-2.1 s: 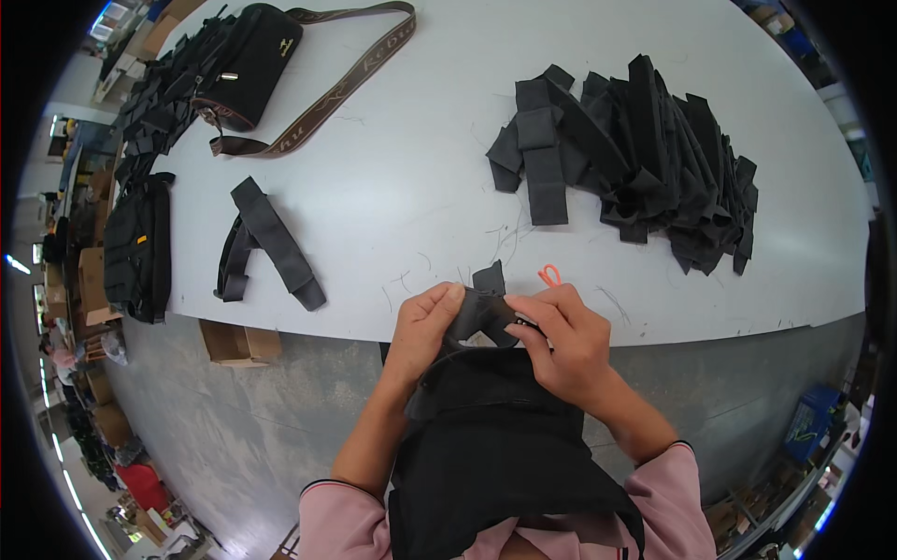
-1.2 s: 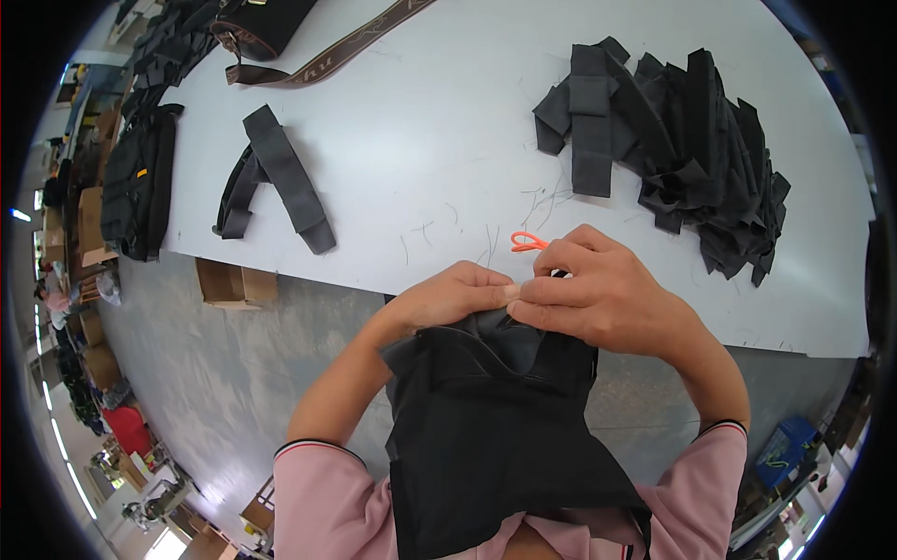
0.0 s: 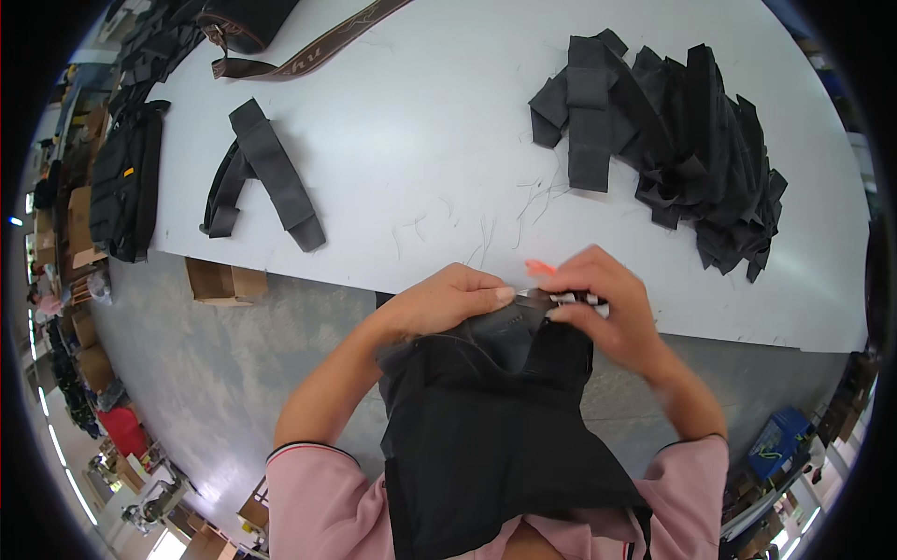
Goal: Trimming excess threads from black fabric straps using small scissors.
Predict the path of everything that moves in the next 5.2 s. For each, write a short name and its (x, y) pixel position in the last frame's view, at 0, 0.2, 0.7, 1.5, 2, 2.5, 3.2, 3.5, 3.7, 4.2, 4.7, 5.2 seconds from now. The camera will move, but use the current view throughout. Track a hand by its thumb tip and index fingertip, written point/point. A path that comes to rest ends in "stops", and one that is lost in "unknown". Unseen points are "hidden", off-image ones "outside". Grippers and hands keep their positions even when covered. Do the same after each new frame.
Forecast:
black fabric strap: (505, 333) (505, 315) (535, 257) (482, 231) (478, 228) (480, 225) (477, 230) (476, 228) (477, 229) (475, 221) (473, 225) (475, 230)
small scissors with orange loop: (563, 297) (540, 338) (571, 323) (527, 295) (570, 274) (521, 316) (512, 323) (509, 320) (516, 326) (516, 286) (546, 292) (544, 292)
left hand: (513, 298)/(515, 315) (519, 288)/(514, 314) (502, 297)/(502, 251) (493, 277)/(472, 239) (493, 263)/(489, 234) (441, 210)/(498, 217) (435, 214)/(492, 216) (438, 216)/(491, 215) (442, 217)/(493, 217) (448, 230)/(497, 224) (440, 227)/(484, 224) (440, 228)/(487, 232)
right hand: (548, 321)/(540, 303) (540, 327)/(529, 316) (548, 289)/(545, 284) (532, 309)/(532, 279) (549, 281)/(558, 252) (516, 321)/(525, 300) (511, 331)/(515, 308) (511, 328)/(516, 306) (517, 326)/(519, 307) (513, 294)/(521, 269) (537, 295)/(547, 275) (537, 298)/(548, 278)

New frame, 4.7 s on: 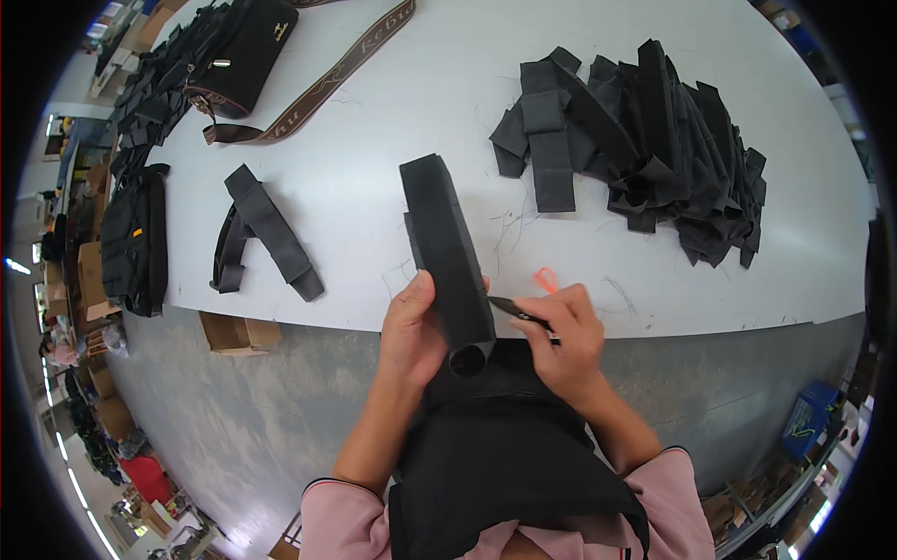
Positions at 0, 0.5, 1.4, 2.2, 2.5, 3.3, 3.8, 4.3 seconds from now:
black fabric strap: (448, 263) (451, 268) (462, 286) (482, 292) (485, 295) (480, 304) stops
small scissors with orange loop: (523, 315) (521, 315) (498, 332) (488, 343) (490, 347) (519, 336) (540, 288) (542, 296)
left hand: (418, 269)/(460, 260) (418, 270)/(462, 267) (457, 285)/(494, 294) (468, 297)/(515, 293) (475, 297)/(516, 291) (458, 285)/(484, 271) (472, 290)/(491, 285) (472, 293)/(488, 283)
right hand: (517, 319)/(520, 299) (517, 322)/(522, 303) (494, 334)/(500, 319) (487, 349)/(486, 330) (489, 350)/(490, 333) (493, 350)/(499, 315) (543, 300)/(545, 275) (549, 309)/(549, 286)

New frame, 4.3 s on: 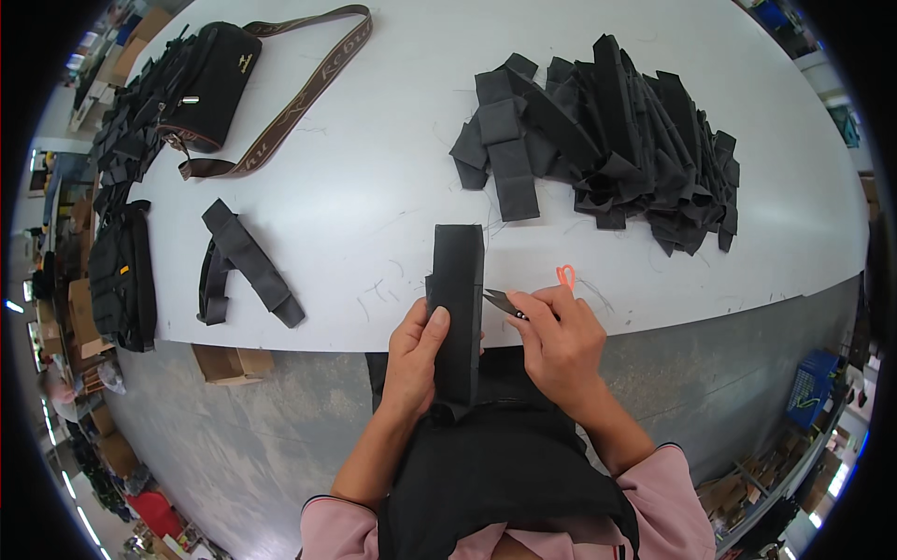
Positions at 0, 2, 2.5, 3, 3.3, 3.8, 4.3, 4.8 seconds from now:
black fabric strap: (457, 316) (479, 365) (469, 355) (470, 360) (472, 367) (472, 365) (451, 304) (464, 328)
small scissors with orange loop: (510, 305) (506, 288) (522, 304) (516, 301) (525, 300) (522, 293) (531, 295) (504, 256)
left hand: (442, 308)/(458, 297) (470, 341)/(486, 309) (467, 321)/(491, 295) (466, 327)/(497, 305) (468, 334)/(498, 312) (468, 334)/(495, 312) (464, 323)/(446, 268) (454, 356)/(428, 277)
right hand: (520, 317)/(516, 295) (487, 307)/(489, 288) (513, 306)/(516, 286) (518, 308)/(515, 289) (534, 306)/(520, 283) (531, 304)/(520, 286) (520, 304)/(521, 286) (477, 277)/(479, 268)

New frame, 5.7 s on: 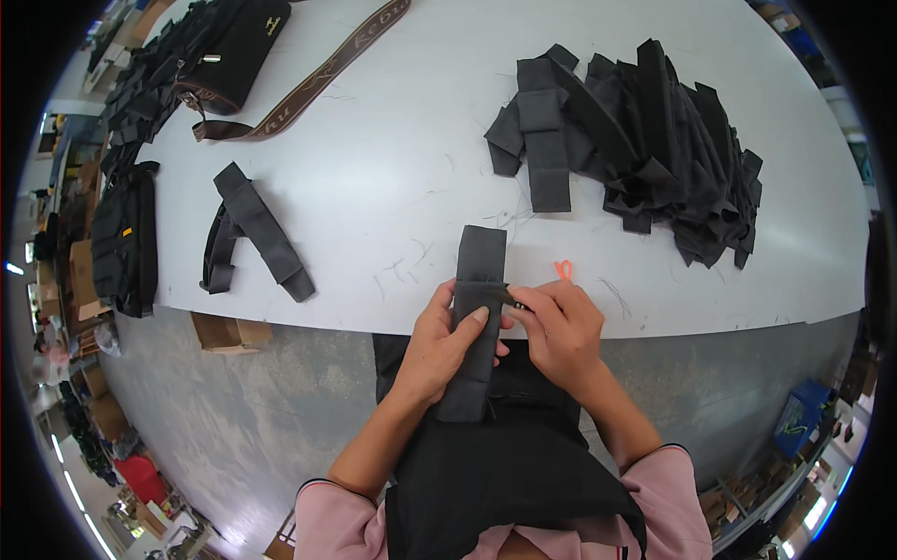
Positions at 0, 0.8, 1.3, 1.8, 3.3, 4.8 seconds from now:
black fabric strap: (474, 325) (481, 326) (485, 327) (486, 323) (481, 289) (458, 292)
small scissors with orange loop: (513, 301) (515, 308) (512, 301) (528, 298) (495, 307) (522, 314)
left hand: (486, 309)/(482, 287) (471, 307)/(483, 279) (474, 308)/(487, 282) (477, 300)/(490, 280) (482, 314)/(483, 302) (458, 301)/(458, 279)
right hand: (525, 307)/(523, 290) (512, 314)/(515, 289) (515, 311)/(516, 288) (516, 294)/(528, 281) (488, 325)/(484, 291) (517, 327)/(516, 309)

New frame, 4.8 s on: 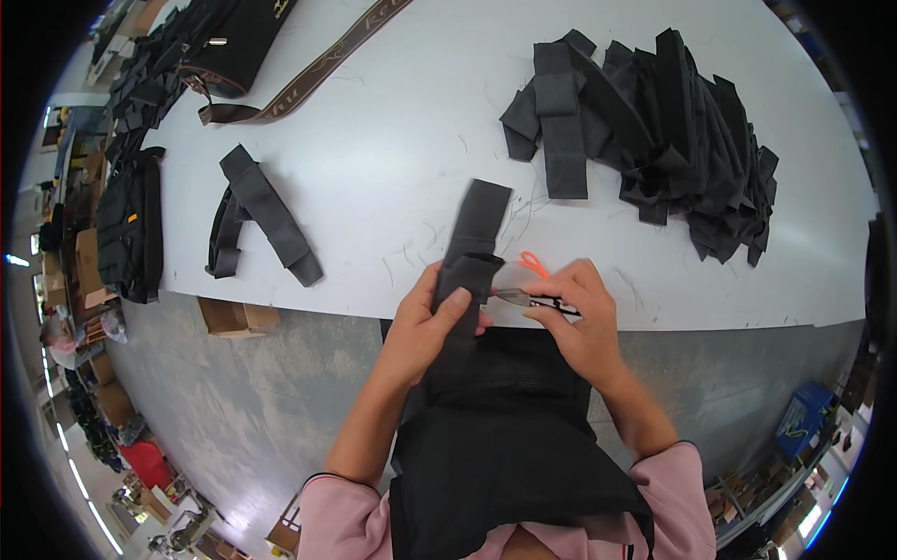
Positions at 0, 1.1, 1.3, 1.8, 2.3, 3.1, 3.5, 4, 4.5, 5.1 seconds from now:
black fabric strap: (468, 277) (464, 272) (467, 275) (469, 285) (484, 290) (493, 290) (476, 268) (448, 238) (424, 236) (417, 242)
small scissors with orange loop: (534, 301) (522, 302) (521, 305) (529, 262) (529, 270) (511, 272) (536, 249) (516, 347) (510, 336) (521, 334)
left hand: (468, 287)/(469, 264) (454, 273)/(477, 255) (459, 275)/(480, 257) (475, 297)/(474, 265) (486, 307)/(472, 255) (497, 310)/(479, 258) (478, 269)/(472, 242) (441, 221)/(449, 213) (411, 223)/(426, 216) (392, 229)/(406, 220)
right hand: (528, 315)/(527, 296) (506, 311)/(512, 288) (508, 317)/(512, 296) (533, 271)/(536, 249) (536, 275)/(532, 255) (528, 282)/(514, 259) (521, 258)/(526, 237) (517, 355)/(518, 337) (511, 340)/(516, 324) (515, 336)/(522, 322)

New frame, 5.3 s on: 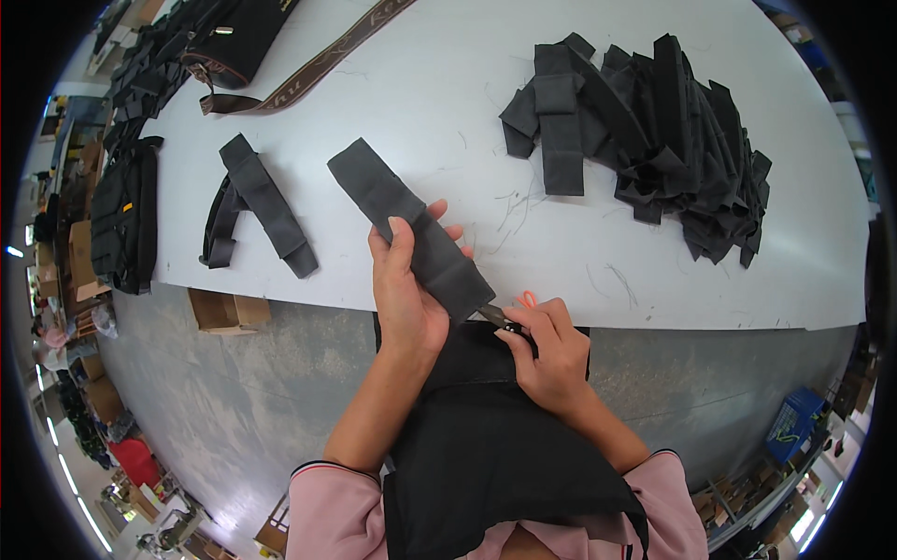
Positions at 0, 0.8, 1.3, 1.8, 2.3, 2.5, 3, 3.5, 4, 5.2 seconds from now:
black fabric strap: (416, 231) (419, 228) (422, 227) (439, 227) (467, 247) (479, 247) (485, 245) (489, 253) (493, 258) (506, 300)
small scissors with orange loop: (509, 323) (513, 327) (492, 334) (533, 316) (483, 393) (518, 355) (545, 306) (552, 307) (520, 315) (534, 218)
left hand: (392, 216)/(406, 209) (392, 212)/(412, 207) (397, 210)/(417, 207) (414, 209)/(444, 202) (467, 253)/(449, 218) (497, 303)/(448, 212) (495, 320)/(462, 213) (497, 329)/(466, 222) (489, 333)/(465, 230) (520, 322)/(494, 296)
right hand: (508, 326)/(514, 311) (514, 336)/(520, 318) (494, 345)/(498, 324) (509, 321)/(522, 298) (498, 366)/(480, 361) (510, 344)/(498, 329) (536, 315)/(543, 292) (541, 313)/(548, 294) (520, 319)/(521, 303) (507, 219)/(503, 234)

